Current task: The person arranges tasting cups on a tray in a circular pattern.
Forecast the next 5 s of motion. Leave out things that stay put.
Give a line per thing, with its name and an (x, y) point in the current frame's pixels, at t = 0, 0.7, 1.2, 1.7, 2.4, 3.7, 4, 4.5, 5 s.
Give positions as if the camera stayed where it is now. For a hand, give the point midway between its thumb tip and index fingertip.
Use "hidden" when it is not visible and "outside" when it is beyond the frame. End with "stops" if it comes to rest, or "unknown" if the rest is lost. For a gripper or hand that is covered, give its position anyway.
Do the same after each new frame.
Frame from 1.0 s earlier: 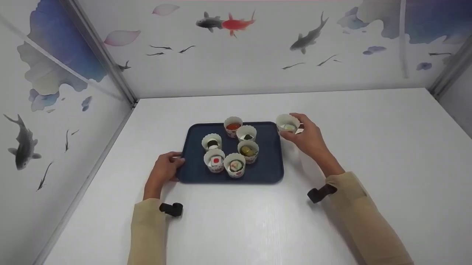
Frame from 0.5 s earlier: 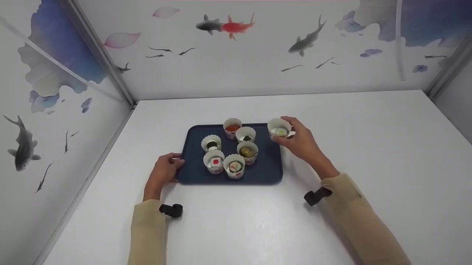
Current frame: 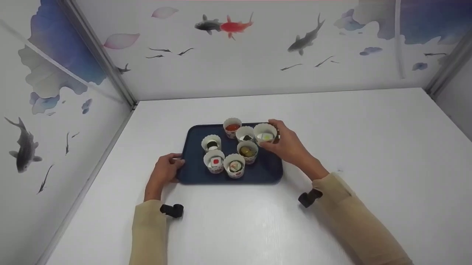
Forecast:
white paper tasting cup with pale green food: (265, 135) (243, 124) (231, 125) (224, 122) (217, 122) (215, 125) (215, 125) (213, 127) (213, 128)
right hand: (268, 133) (246, 121) (234, 124) (226, 123) (220, 122) (220, 125) (219, 126) (219, 128) (220, 130)

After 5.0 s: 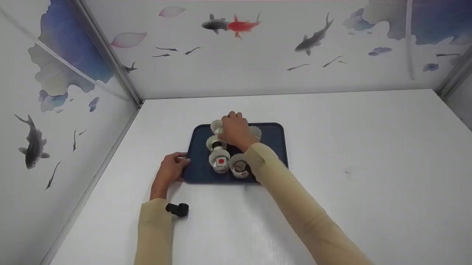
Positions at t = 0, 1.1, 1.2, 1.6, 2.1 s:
right hand: (226, 129) (229, 130) (229, 130) (228, 127) (243, 136)

